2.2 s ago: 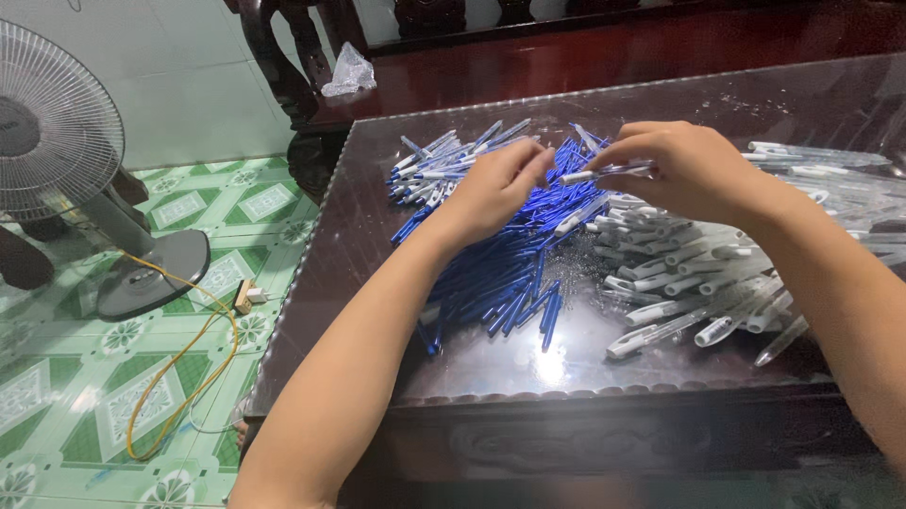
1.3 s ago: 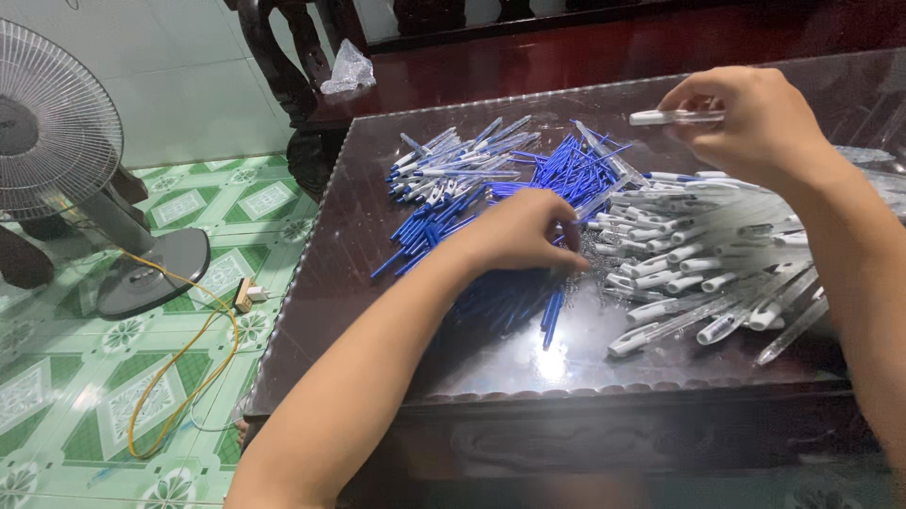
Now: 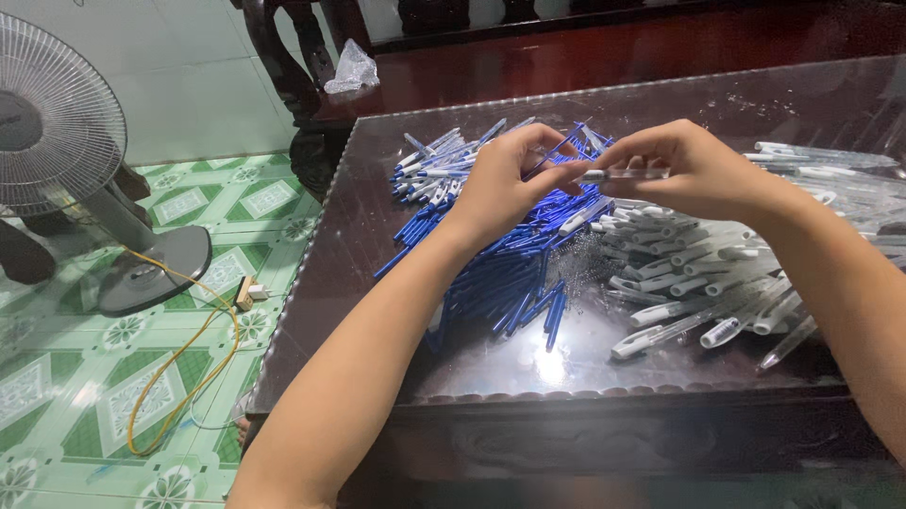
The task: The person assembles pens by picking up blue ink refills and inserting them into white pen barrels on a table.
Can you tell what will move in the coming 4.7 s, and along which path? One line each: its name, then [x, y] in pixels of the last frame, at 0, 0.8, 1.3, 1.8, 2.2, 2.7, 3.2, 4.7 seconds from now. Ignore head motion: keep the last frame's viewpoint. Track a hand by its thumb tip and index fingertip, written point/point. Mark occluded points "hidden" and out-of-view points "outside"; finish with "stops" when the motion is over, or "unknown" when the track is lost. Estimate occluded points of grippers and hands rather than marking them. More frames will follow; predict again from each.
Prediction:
clear pen barrel with white grip: [628, 174] [637, 148] [632, 158] [607, 182] [623, 165] [640, 164] [635, 169] [631, 162]
thin blue ink refill: [553, 150] [571, 150] [576, 160] hidden hidden hidden hidden hidden
left hand: [588, 172]/[576, 158] [560, 154]/[564, 161] [568, 167]/[567, 166] [613, 194]/[605, 112] [562, 112]/[546, 123] [506, 250]/[499, 238] [517, 206]/[515, 197] [583, 156]/[578, 171]
right hand: [601, 192]/[591, 178] [617, 163]/[607, 150] [613, 172]/[606, 157] [611, 203]/[594, 180] [596, 169]/[576, 156] [616, 175]/[602, 169] [610, 184]/[592, 176] [606, 171]/[590, 147]

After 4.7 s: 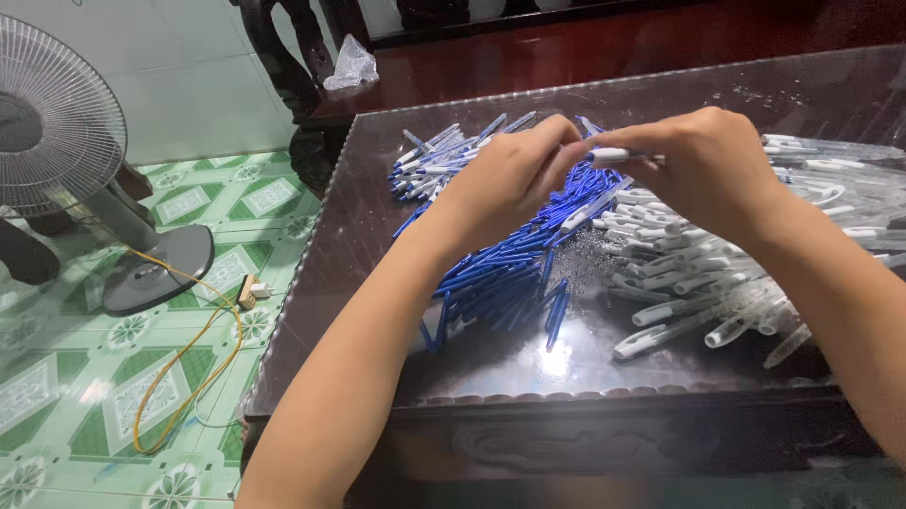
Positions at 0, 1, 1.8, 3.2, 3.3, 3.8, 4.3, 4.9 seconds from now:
clear pen barrel with white grip: [631, 156] [616, 142] [415, 141] hidden hidden hidden hidden hidden
clear pen barrel with white grip: hidden hidden hidden [676, 128] [670, 129] [642, 151] [646, 144] [684, 128]
thin blue ink refill: hidden hidden hidden hidden hidden [524, 141] [536, 139] [616, 121]
left hand: [581, 150]/[576, 165] [567, 133]/[552, 176] [409, 142]/[392, 162] [514, 206]/[518, 205] [524, 202]/[519, 197] [509, 133]/[501, 143] [510, 128]/[506, 139] [639, 325]/[639, 313]
right hand: [606, 165]/[589, 140] [600, 156]/[598, 132] [678, 184]/[674, 181] [646, 126]/[635, 130] [641, 135]/[623, 124] [619, 169]/[604, 152] [615, 168]/[597, 152] [643, 139]/[658, 152]

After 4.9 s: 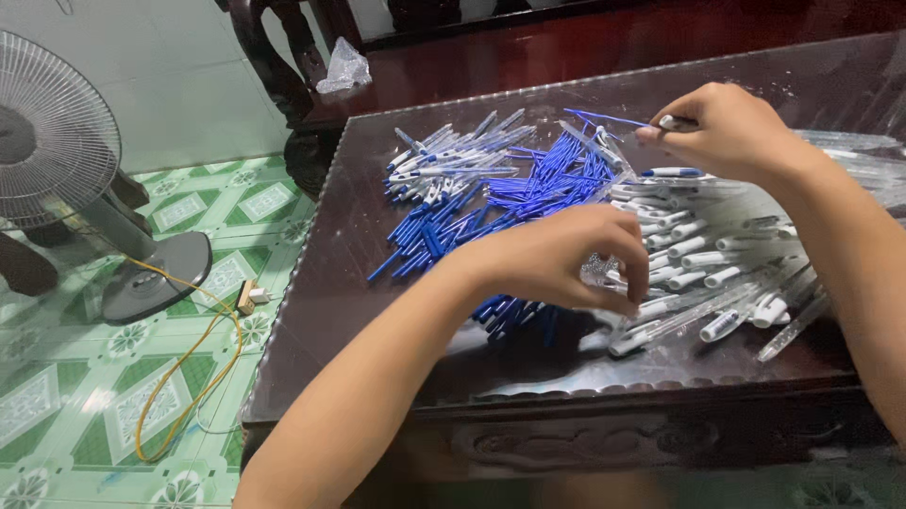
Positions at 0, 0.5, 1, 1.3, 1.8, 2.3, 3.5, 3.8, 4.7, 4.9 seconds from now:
clear pen barrel with white grip: [678, 123] [672, 141] [668, 153] [665, 143] [641, 130] [612, 147] [637, 124] [639, 137] [634, 141] [630, 142]
thin blue ink refill: [610, 117] [623, 145] [618, 177] hidden hidden hidden hidden hidden hidden hidden
thin blue ink refill: hidden hidden hidden hidden hidden hidden hidden [515, 145] [549, 142] [547, 144]
left hand: [634, 321]/[634, 309] [616, 334]/[619, 333] [616, 318]/[615, 315] [612, 336]/[619, 322] [649, 236]/[646, 232] [585, 140]/[581, 127] [531, 197]/[508, 201] [489, 139]/[474, 160] [516, 143]/[507, 150] [513, 145]/[506, 149]
right hand: [637, 134]/[652, 147] [631, 159]/[644, 159] [635, 184]/[637, 167] [648, 168]/[653, 158] [622, 147]/[602, 128] [595, 158]/[564, 158] [605, 141]/[610, 150] [613, 147]/[609, 143] [606, 154]/[598, 162] [604, 154]/[595, 163]

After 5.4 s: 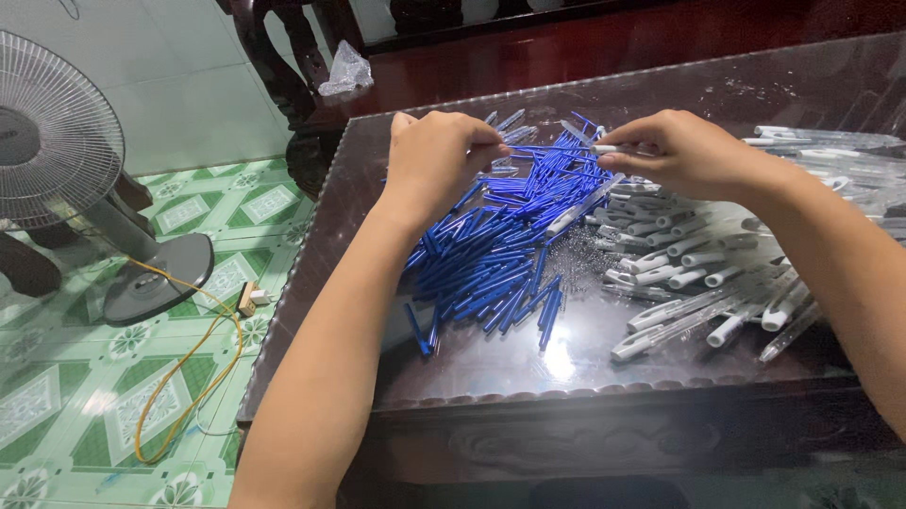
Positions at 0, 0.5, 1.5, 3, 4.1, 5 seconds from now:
clear pen barrel with white grip: [626, 148] [601, 169] [608, 175] [615, 137] [592, 138] [563, 111]
thin blue ink refill: [546, 147] [557, 167] hidden hidden hidden hidden
left hand: [507, 147]/[500, 156] [547, 176]/[538, 161] [496, 208]/[489, 209] [554, 160]/[555, 142] [517, 161]/[521, 158] [502, 103]/[502, 148]
right hand: [600, 163]/[593, 161] [575, 186]/[549, 166] [578, 185]/[559, 180] [594, 145]/[581, 126] [578, 153]/[579, 131] [535, 129]/[532, 109]

